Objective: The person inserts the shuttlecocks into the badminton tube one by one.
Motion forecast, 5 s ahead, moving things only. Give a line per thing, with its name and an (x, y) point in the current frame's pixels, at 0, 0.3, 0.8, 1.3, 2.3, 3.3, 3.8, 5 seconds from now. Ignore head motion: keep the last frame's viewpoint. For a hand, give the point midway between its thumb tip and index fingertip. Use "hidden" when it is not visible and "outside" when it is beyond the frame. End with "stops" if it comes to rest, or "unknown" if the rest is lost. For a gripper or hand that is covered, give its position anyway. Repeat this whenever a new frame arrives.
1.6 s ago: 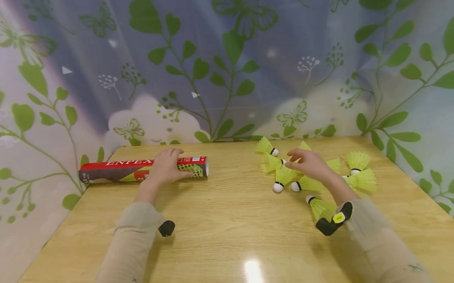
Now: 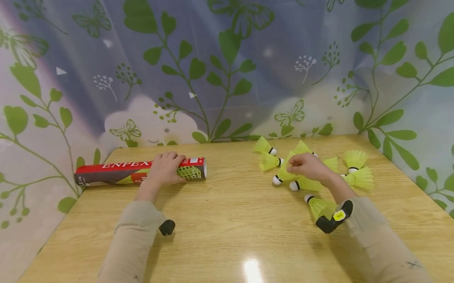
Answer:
red badminton tube: (140, 172) (141, 170) (148, 168) (157, 166) (176, 169) (180, 171) stops
yellow shuttlecock: (285, 173) (283, 170) (277, 164) (274, 159) (260, 148) (247, 152) (247, 152) hidden
left hand: (188, 167) (187, 165) (190, 161) (198, 159) (217, 159) (222, 160) (222, 161) (224, 166)
right hand: (284, 167) (284, 165) (280, 158) (279, 155) (266, 150) (249, 159) (247, 162) (274, 152)

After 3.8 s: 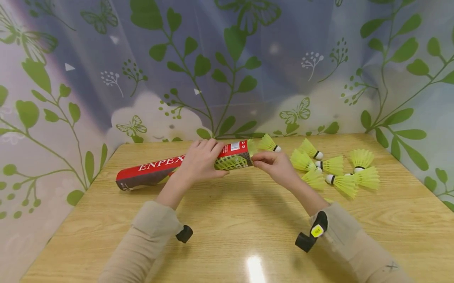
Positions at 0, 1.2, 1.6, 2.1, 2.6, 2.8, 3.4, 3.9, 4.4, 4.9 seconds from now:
yellow shuttlecock: (314, 179) (314, 179) (314, 179) (314, 179) (314, 183) (315, 183) (317, 179) (313, 174) (307, 167) (294, 162)
left hand: (226, 158) (228, 163) (228, 163) (229, 165) stops
right hand: (251, 160) (279, 150) (302, 149) (314, 163) (311, 172) (312, 171) (314, 166) (311, 161) (306, 156) (292, 151)

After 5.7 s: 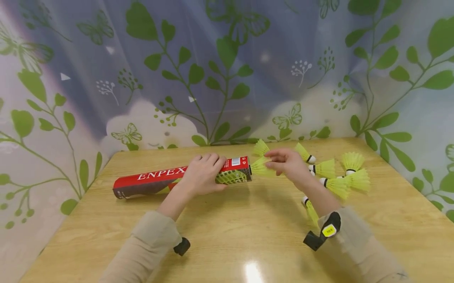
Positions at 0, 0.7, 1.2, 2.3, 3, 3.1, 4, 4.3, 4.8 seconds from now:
yellow shuttlecock: (310, 209) (310, 209) (310, 209) (310, 209) (310, 209) (310, 209) (310, 209) (310, 209) (320, 204)
right hand: (263, 159) (253, 163) (251, 167) (259, 165) (292, 166) (297, 167) (318, 191) (316, 197) (319, 192)

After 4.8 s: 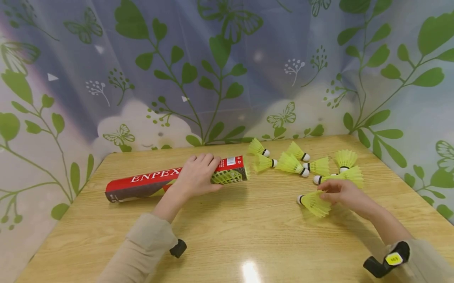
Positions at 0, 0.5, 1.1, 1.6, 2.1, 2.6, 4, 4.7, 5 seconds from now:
yellow shuttlecock: (314, 203) (315, 187) (293, 169) (276, 167) (261, 167) (255, 168) (251, 169) hidden hidden
right hand: (313, 190) (316, 175) (298, 161) (281, 159) (266, 158) (257, 160) (247, 161) (257, 160) (273, 161)

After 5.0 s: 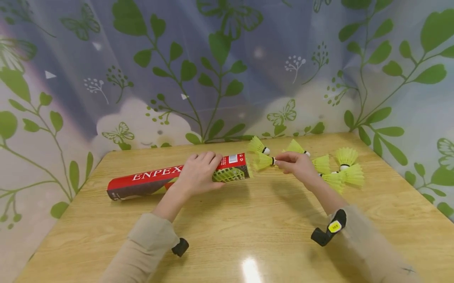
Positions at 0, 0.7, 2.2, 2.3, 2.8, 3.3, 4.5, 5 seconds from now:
yellow shuttlecock: (333, 182) (333, 182) (329, 180) (328, 180) (326, 172) (313, 166) (280, 164) (270, 164)
right hand: (273, 159) (314, 160) (330, 174) (330, 174) (328, 168) (316, 162) (285, 160) (275, 160)

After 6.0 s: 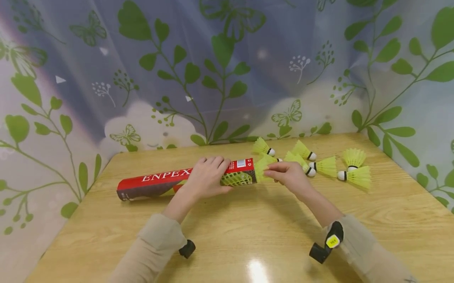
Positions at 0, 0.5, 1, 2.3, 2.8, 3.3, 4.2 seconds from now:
right hand: (264, 169) (261, 170) (257, 171) (263, 170) (286, 170) (317, 166) (367, 166)

